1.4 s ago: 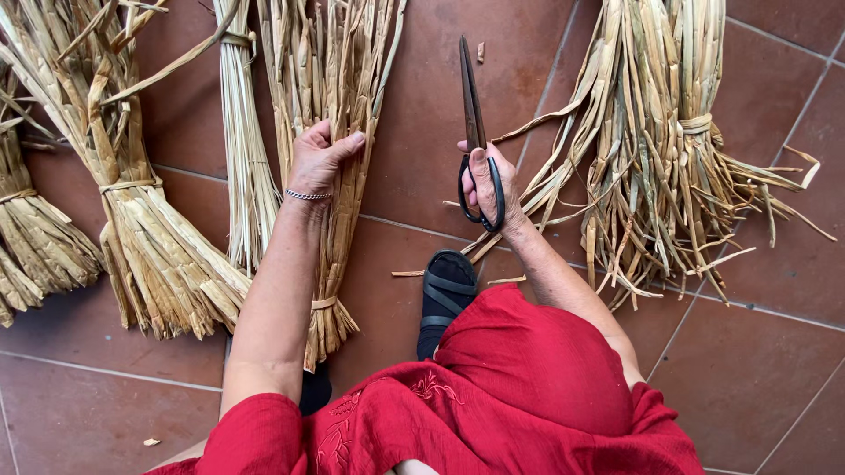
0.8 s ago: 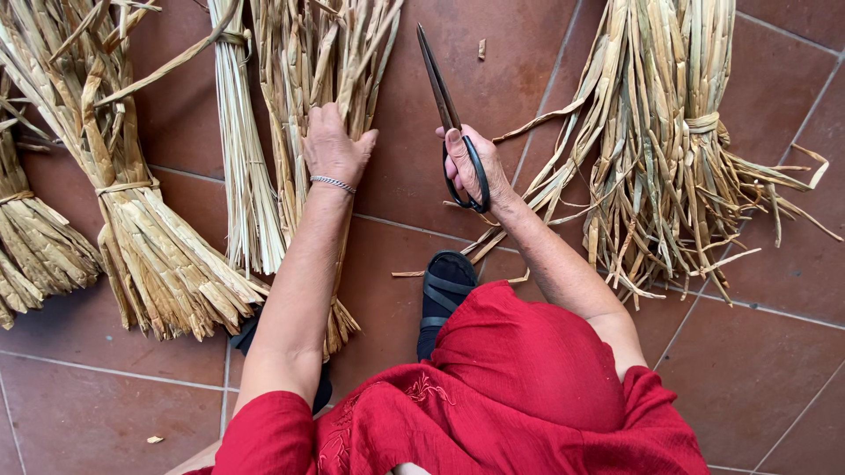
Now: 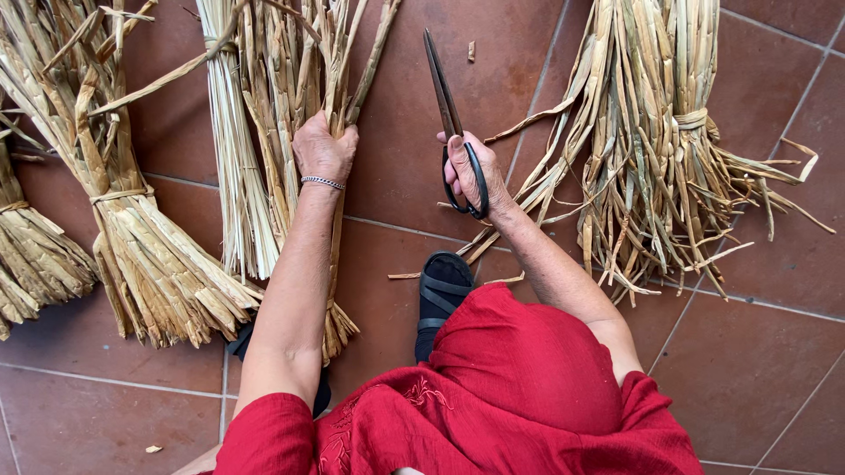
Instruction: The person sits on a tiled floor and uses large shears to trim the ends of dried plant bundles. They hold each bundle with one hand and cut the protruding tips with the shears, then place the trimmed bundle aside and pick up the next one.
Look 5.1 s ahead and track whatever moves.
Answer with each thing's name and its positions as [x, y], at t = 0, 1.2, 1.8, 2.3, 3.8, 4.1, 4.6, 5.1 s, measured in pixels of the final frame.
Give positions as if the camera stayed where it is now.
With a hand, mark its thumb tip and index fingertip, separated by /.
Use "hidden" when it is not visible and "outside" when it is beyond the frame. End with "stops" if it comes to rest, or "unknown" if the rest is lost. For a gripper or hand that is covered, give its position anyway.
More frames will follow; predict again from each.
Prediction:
large black-handled shears: [454, 135] [475, 113] [472, 106] [480, 95] [447, 113] [455, 114] [381, 167] [410, 202]
tied bundle of thick dried stalks: [310, 145] [319, 144] [323, 144] [328, 138] [321, 146] [312, 151] [310, 173] [317, 194]
left hand: [359, 123]/[340, 114] [353, 139]/[348, 131] [359, 133]/[351, 124] [370, 133]/[362, 124] [375, 138]/[369, 129] [369, 149]/[341, 99] [313, 157]/[249, 136] [287, 172]/[286, 162]
right hand: [449, 133]/[436, 136] [475, 116]/[459, 117] [465, 112]/[458, 99] [481, 96]/[466, 101] [439, 130]/[438, 109] [455, 121]/[442, 116] [385, 159]/[375, 178] [426, 195]/[397, 213]

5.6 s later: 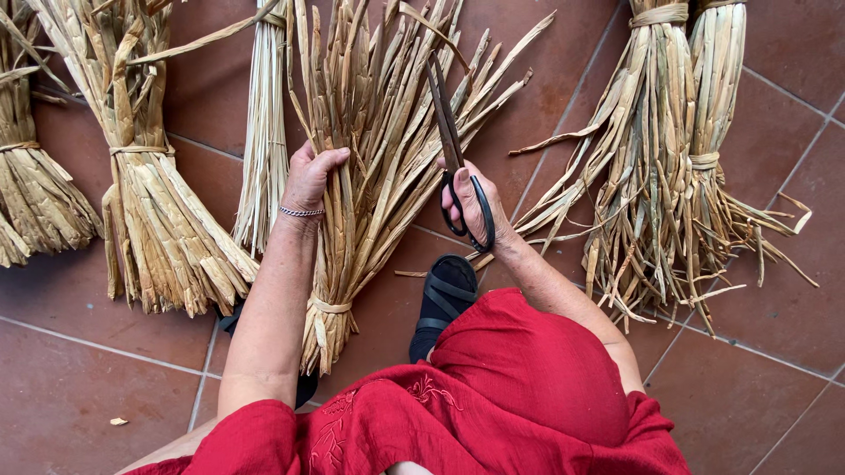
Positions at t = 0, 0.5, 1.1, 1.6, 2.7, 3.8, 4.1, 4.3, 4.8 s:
large black-handled shears: [456, 164] [432, 177] [432, 183] [434, 169] [493, 83] [488, 77] [472, 123] [466, 127] [488, 104]
tied bundle of thick dried stalks: [363, 172] [361, 167] [365, 168] [372, 170] [374, 162] stops
left hand: [344, 150]/[344, 137] [349, 144]/[342, 127] [367, 155]/[311, 117] [374, 157]/[337, 124] [365, 145]/[357, 129] [381, 147]/[367, 121] [368, 145]/[355, 121] stops
right hand: [461, 170]/[440, 161] [426, 188]/[423, 170] [434, 191]/[420, 186] [439, 171]/[424, 177] [512, 88]/[471, 82] [484, 96]/[475, 78] [468, 145]/[467, 116] [461, 146]/[463, 117] [489, 122]/[474, 112]

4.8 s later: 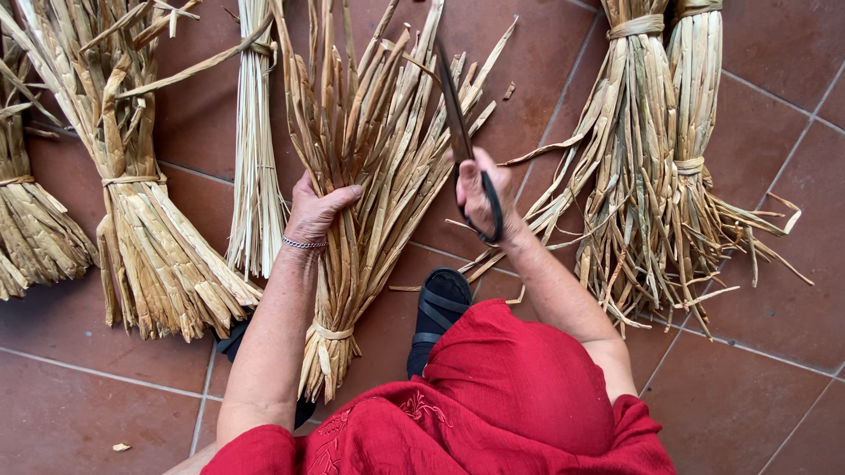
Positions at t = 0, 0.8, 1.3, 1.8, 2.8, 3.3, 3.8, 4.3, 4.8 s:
large black-handled shears: [463, 148] [489, 69] [488, 97] [441, 180] [427, 179] [429, 163] [432, 154] [451, 175] [432, 200]
tied bundle of thick dried stalks: [359, 198] [380, 206] [375, 203] [371, 207] [367, 206] [369, 206] [368, 198] [352, 201] [347, 202]
left hand: [357, 188]/[340, 162] [383, 207]/[376, 183] [377, 197]/[365, 168] [365, 184]/[359, 170] [347, 174]/[362, 184] [351, 171]/[359, 195] [358, 172]/[369, 187] [318, 158]/[326, 164] [301, 159]/[305, 156]
right hand: [464, 167]/[452, 153] [470, 86]/[482, 54] [489, 122]/[472, 82] [435, 204]/[439, 169] [419, 218]/[433, 162] [418, 205]/[437, 146] [420, 190]/[437, 139] [449, 192]/[445, 175] [429, 212]/[428, 211]

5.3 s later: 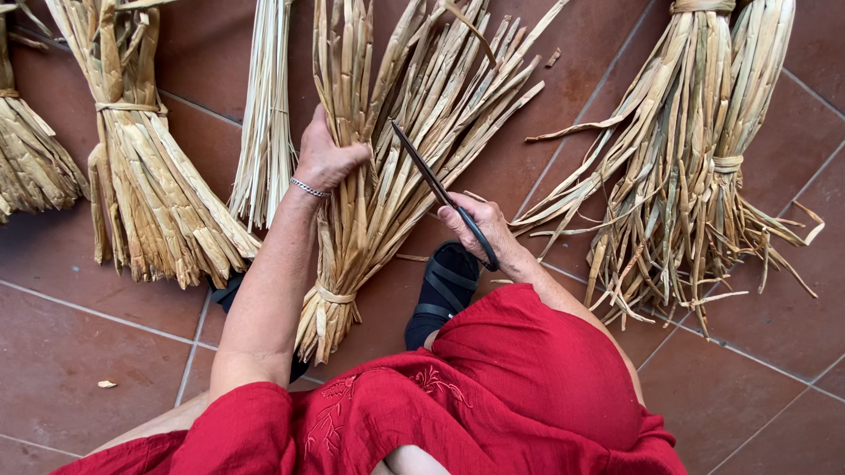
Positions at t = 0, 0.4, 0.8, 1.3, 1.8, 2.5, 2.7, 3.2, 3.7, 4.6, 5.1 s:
large black-handled shears: [445, 195] [441, 193] [436, 195] [433, 194] [438, 192] [507, 169] [523, 168] [492, 174] [494, 163] [497, 132] [498, 141]
tied bundle of thick dried stalks: [370, 161] [366, 158] [366, 157] [369, 160] [374, 159] [416, 153] [430, 164] stops
left hand: [363, 148]/[343, 114] [357, 131]/[354, 121] [357, 136]/[349, 121] [358, 131]/[348, 114] [364, 130]/[351, 113] [430, 249]/[382, 157] [433, 245]/[424, 174] [425, 233]/[433, 184] [422, 148]/[413, 118] [434, 82]/[435, 74] [424, 78]/[414, 43]
right hand: [440, 212]/[439, 198] [433, 220]/[439, 185] [432, 219]/[437, 186] [437, 222]/[436, 191] [438, 202]/[435, 195] [519, 179]/[491, 173] [538, 180]/[505, 167] [493, 187]/[482, 189] [485, 175]/[495, 158] [478, 163]/[508, 121] [491, 168]/[488, 138]

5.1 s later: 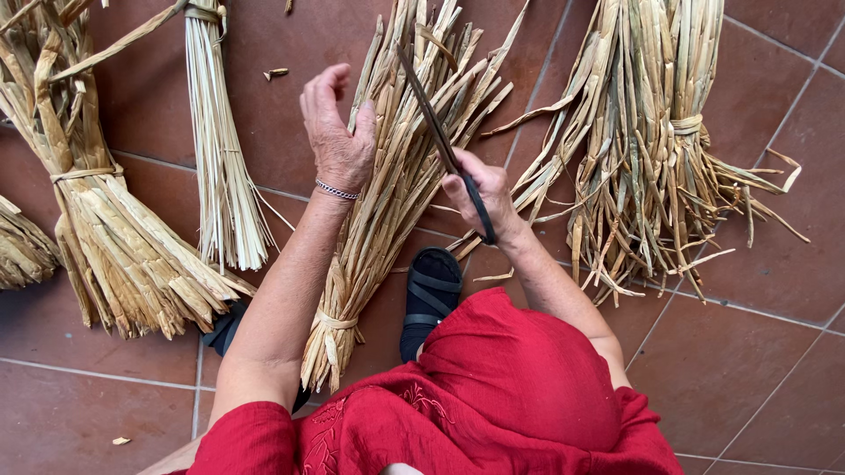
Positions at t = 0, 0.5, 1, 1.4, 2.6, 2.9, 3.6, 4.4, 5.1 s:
large black-handled shears: [449, 152] [501, 150] [523, 131] [498, 128] [382, 170] [354, 183] [362, 208] stops
tied bundle of thick dried stalks: [387, 185] [387, 185] [227, 156] hidden outside outside outside stops
tied bundle of dried stalks with straggly ends: [631, 108] [631, 108] [631, 108] [631, 108] [631, 108] [631, 108] [529, 161] [412, 221] [204, 214]
left hand: [366, 103]/[348, 71] [406, 267]/[345, 198] [256, 257]/[178, 174] unknown
right hand: [445, 182]/[441, 149] [522, 171]/[482, 147] [483, 171]/[460, 142] [418, 178]/[410, 152] [302, 250]/[280, 206] [318, 253]/[312, 227] unknown

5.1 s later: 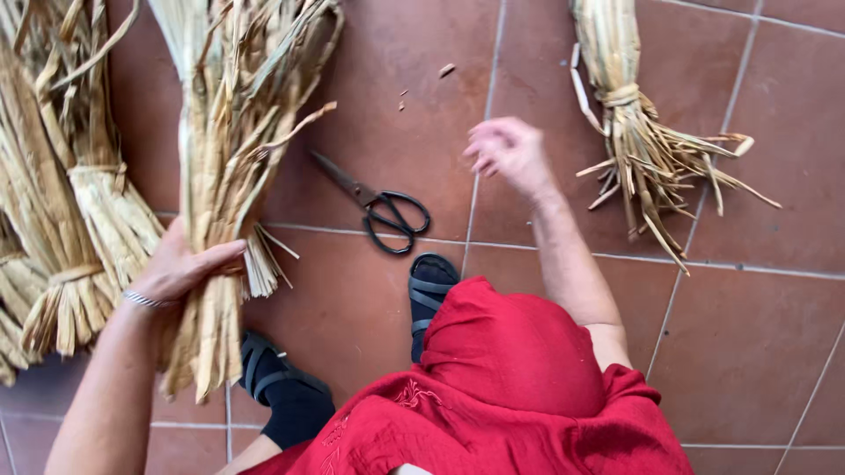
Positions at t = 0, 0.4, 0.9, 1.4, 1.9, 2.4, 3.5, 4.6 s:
large black-handled shears: [366, 198] [366, 198] [366, 198] [372, 191] [378, 184] [418, 177] [426, 155] [418, 167]
tied bundle of dried stalks with straggly ends: [224, 165] [333, 165] [340, 172] [351, 169] [126, 151] [243, 139] [294, 157] [312, 155]
left hand: [244, 245]/[228, 212] [308, 277]/[272, 224] [341, 248]/[284, 157] [382, 212]/[375, 187] [180, 153]/[162, 119] [276, 159]/[264, 139] [322, 178]/[301, 154] [333, 177]/[300, 163]
right hand: [480, 136]/[473, 130] [386, 126]/[351, 124] [373, 146]/[354, 148] [367, 138]/[350, 145] [390, 189]/[390, 164] [404, 169]/[410, 130] [389, 148]/[396, 98] [388, 170]/[393, 104]

